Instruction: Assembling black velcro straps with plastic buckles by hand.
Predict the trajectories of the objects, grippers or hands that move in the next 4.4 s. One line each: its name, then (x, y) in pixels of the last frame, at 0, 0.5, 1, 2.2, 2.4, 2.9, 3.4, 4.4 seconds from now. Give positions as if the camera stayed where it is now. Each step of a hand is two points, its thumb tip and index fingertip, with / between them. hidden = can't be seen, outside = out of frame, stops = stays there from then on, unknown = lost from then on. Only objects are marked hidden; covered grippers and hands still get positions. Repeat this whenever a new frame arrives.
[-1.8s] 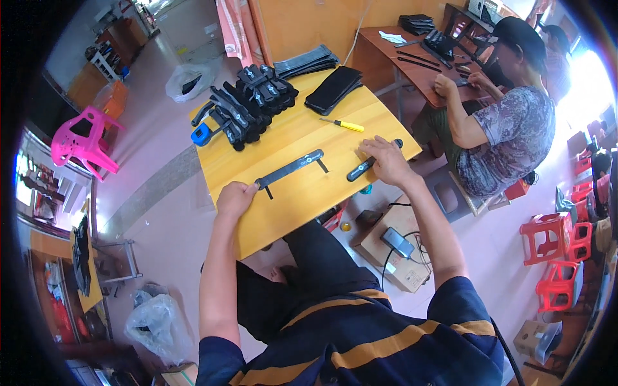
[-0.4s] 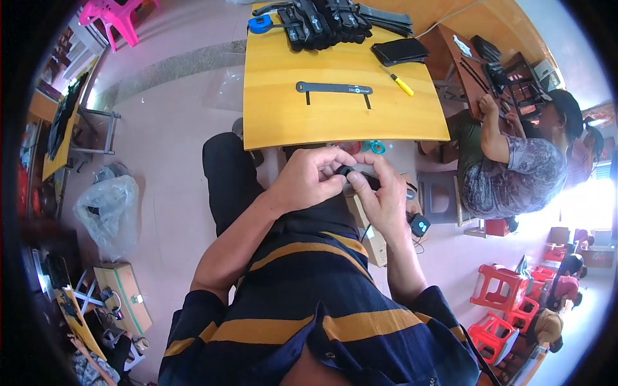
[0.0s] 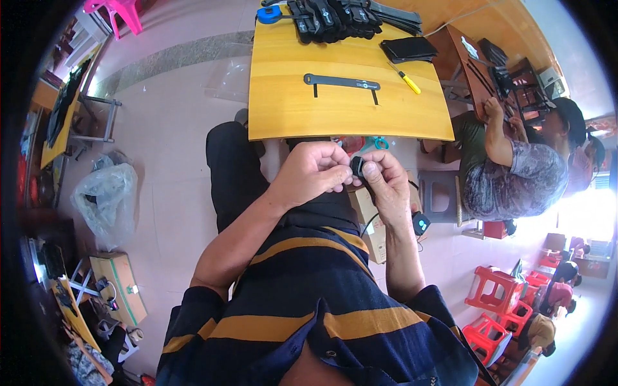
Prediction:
grey strap stack with logo: (357, 168) (373, 175) (371, 176) (343, 188) (344, 188) (333, 199) (327, 206) (327, 202)
left hand: (349, 170)/(350, 168) (350, 185)/(351, 162) (337, 183)/(343, 174) (353, 171)/(358, 163) (347, 172)/(348, 167) (342, 172)/(344, 169) (326, 175)/(323, 174) (325, 179)/(317, 177)
right hand: (366, 164)/(360, 160) (405, 143)/(394, 133) (406, 168)/(400, 164) (351, 180)/(349, 166) (350, 180)/(352, 165) (345, 182)/(344, 171) (330, 183)/(334, 180) (326, 183)/(332, 174)

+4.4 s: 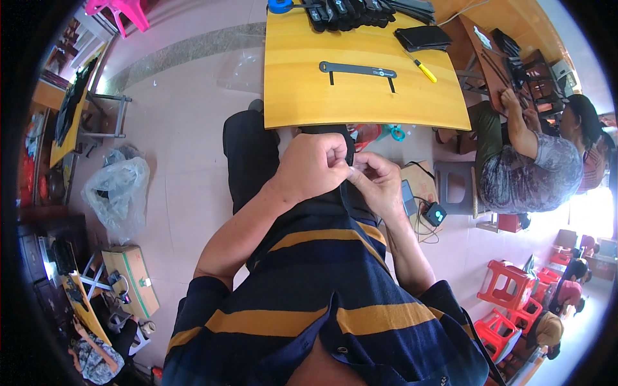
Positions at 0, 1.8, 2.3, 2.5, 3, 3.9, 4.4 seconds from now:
grey strap stack with logo: (346, 191) (353, 191) (350, 192) (348, 192) (407, 137) (378, 176) (367, 170)
black velcro strap with buckle: hidden hidden hidden hidden (317, 132) (311, 35) (296, 48)
left hand: (344, 167)/(336, 166) (355, 166)/(347, 172) (346, 171)/(337, 177) (344, 168)/(337, 175) (234, 138)/(245, 135) (275, 25)/(278, 31) (254, 53)/(253, 61)
right hand: (345, 171)/(350, 163) (359, 171)/(359, 165) (355, 178)/(355, 168) (352, 175)/(353, 167) (445, 136)/(438, 135) (418, 162)/(409, 162) (407, 153)/(397, 153)

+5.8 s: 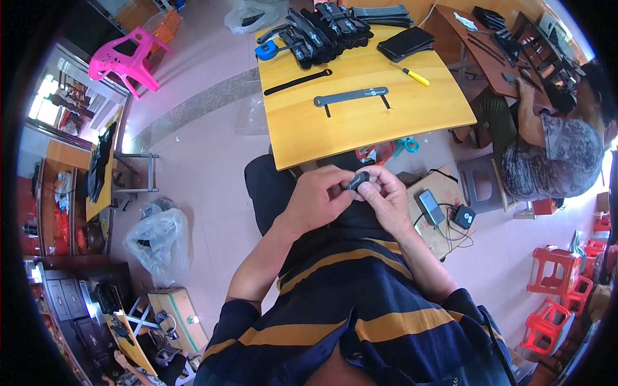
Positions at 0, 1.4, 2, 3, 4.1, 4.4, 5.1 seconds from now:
grey strap stack with logo: (357, 181) (356, 186) (352, 191) (347, 189) (345, 187) (341, 188) (351, 177)
left hand: (351, 194)/(355, 182) (347, 191)/(346, 191) (343, 199)/(345, 198) (344, 194)/(336, 198) (343, 190)/(343, 195) (339, 193)/(335, 196) (344, 186)/(341, 189)
right hand: (360, 185)/(359, 175) (355, 196)/(360, 182) (352, 201)/(359, 189) (350, 195)/(346, 184) (350, 189)/(344, 179) (346, 190)/(340, 180) (357, 175)/(352, 169)

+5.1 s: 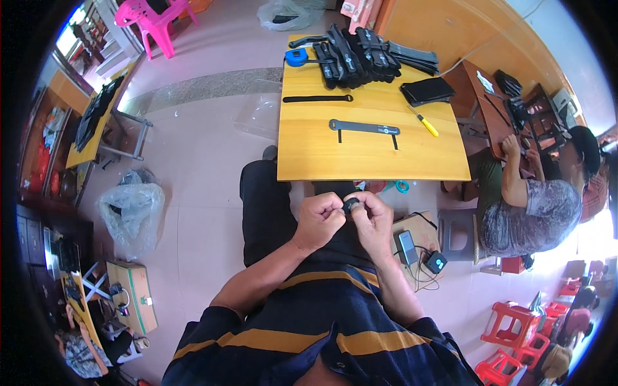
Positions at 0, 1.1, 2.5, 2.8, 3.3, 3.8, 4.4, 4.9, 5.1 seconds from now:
grey strap stack with logo: (350, 206) (410, 196) (362, 225) (357, 223) (348, 219) (344, 209) (346, 215) (346, 219) (344, 220)
black velcro strap with buckle: hidden (325, 195) (322, 107) (328, 106) stops
left hand: (341, 213)/(337, 215) (270, 192)/(272, 195) (293, 104)/(288, 113) (298, 107)/(289, 118) (300, 122)/(293, 119) (347, 220)/(339, 210) (338, 215)/(336, 214) (334, 220)/(332, 219) (333, 223)/(330, 221)
right hand: (355, 205)/(352, 198) (451, 194)/(446, 191) (400, 206)/(394, 208) (395, 202)/(388, 203) (387, 199)/(381, 202) (356, 204)/(351, 201) (346, 222)/(351, 209) (345, 225)/(348, 215) (344, 225)/(345, 214)

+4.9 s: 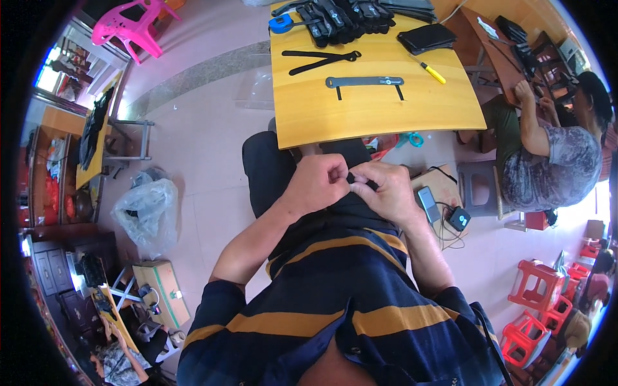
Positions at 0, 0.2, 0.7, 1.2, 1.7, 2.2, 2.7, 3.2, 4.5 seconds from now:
grey strap stack with logo: (355, 180) (354, 181) (346, 179) (355, 171) (348, 178) (352, 173) (366, 152) (424, 137) (462, 175)
left hand: (343, 183)/(340, 182) (343, 186)/(339, 184) (341, 184)/(333, 186) (346, 174)/(342, 178) (344, 168)/(343, 178) (347, 172)/(341, 180) (345, 177)/(338, 183) (275, 194)/(271, 201) (325, 244)/(310, 238)
right hand: (356, 186)/(357, 175) (354, 186)/(354, 175) (351, 182)/(347, 173) (358, 170)/(355, 162) (353, 173)/(352, 167) (356, 175)/(353, 167) (375, 138)/(371, 139) (457, 124)/(452, 122) (486, 169)/(481, 167)

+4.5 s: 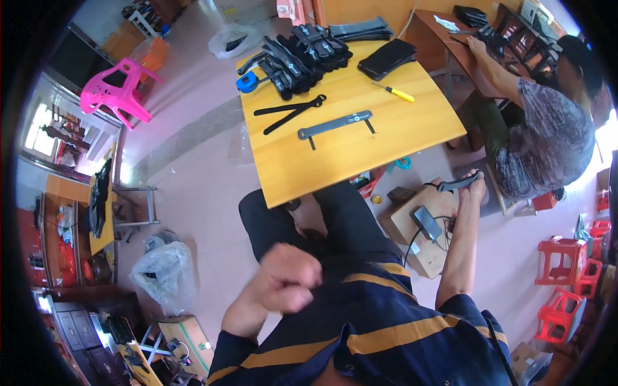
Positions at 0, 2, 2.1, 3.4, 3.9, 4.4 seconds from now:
grey strap stack with logo: (458, 183) (410, 221) (410, 221) (400, 195) (353, 211) (355, 213)
yellow-handled tool: (399, 94) (386, 94) (382, 93) (352, 68) stops
left hand: (310, 295)/(298, 290) (365, 99)/(366, 98) (361, 99)/(362, 97) (393, 203)/(385, 189) (350, 222)/(355, 228) (346, 216)/(343, 214)
right hand: (480, 170)/(475, 170) (438, 194)/(430, 195) (437, 193)/(429, 194) (424, 179)/(415, 179) (382, 186)/(370, 178) (360, 213)/(360, 199)

